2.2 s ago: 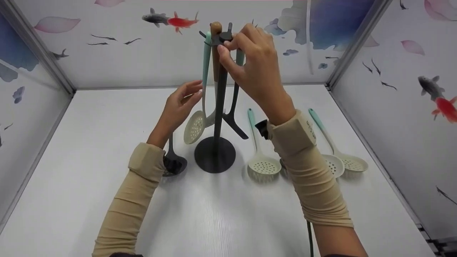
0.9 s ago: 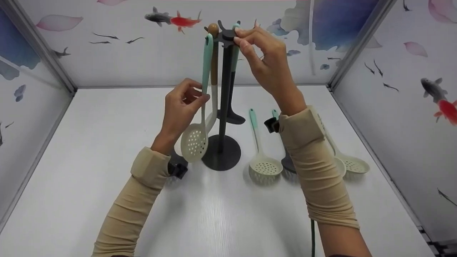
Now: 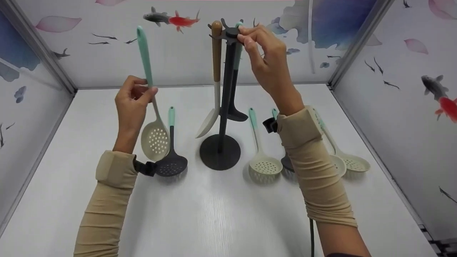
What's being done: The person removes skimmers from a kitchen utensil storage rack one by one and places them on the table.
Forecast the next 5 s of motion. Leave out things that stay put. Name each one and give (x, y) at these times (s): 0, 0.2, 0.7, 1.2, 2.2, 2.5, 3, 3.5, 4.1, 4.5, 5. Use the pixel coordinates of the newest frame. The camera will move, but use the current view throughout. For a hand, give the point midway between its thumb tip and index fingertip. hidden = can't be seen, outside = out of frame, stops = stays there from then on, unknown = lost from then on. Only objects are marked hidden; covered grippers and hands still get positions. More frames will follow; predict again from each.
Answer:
cream skimmer with teal handle: (154, 102) (139, 111) (133, 127) (139, 133) (142, 140) stops
white skimmer with wooden handle: (217, 84) (217, 84) (217, 84) (217, 84) (217, 84) (217, 84) (217, 84) (215, 87) (214, 89) (214, 88) (188, 87)
left hand: (157, 89) (143, 96) (137, 113) (144, 121) unknown

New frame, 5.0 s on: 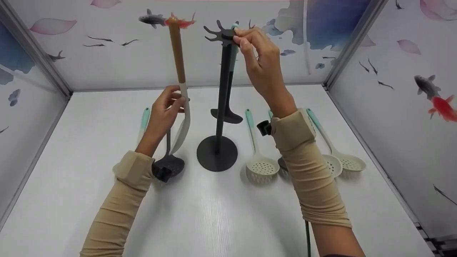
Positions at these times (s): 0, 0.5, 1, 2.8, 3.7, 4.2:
white skimmer with wooden handle: (184, 89) (121, 99) (78, 133) hidden (104, 150) (104, 150)
black skimmer with teal handle: (231, 81) (231, 81) (231, 81) (231, 81) (231, 81) (207, 85)
left hand: (189, 94) (127, 99) (82, 127) unknown
right hand: (241, 46) (241, 45) (241, 45) (241, 46) (240, 39) (240, 36)

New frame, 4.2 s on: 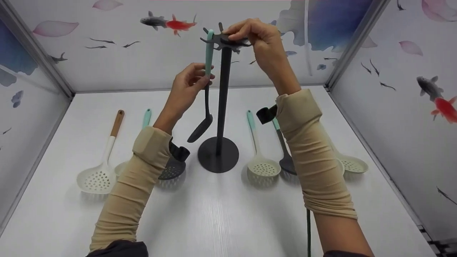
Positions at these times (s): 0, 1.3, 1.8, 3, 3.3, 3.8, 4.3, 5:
black skimmer with teal handle: (207, 88) (197, 93) (193, 90) (72, 111) (49, 127) (36, 147) (50, 148) (69, 156)
left hand: (214, 75) (209, 74) (204, 69) (78, 85) (52, 101) (36, 119) (63, 131) (82, 163)
right hand: (241, 38) (222, 43) (223, 42) (229, 42) stops

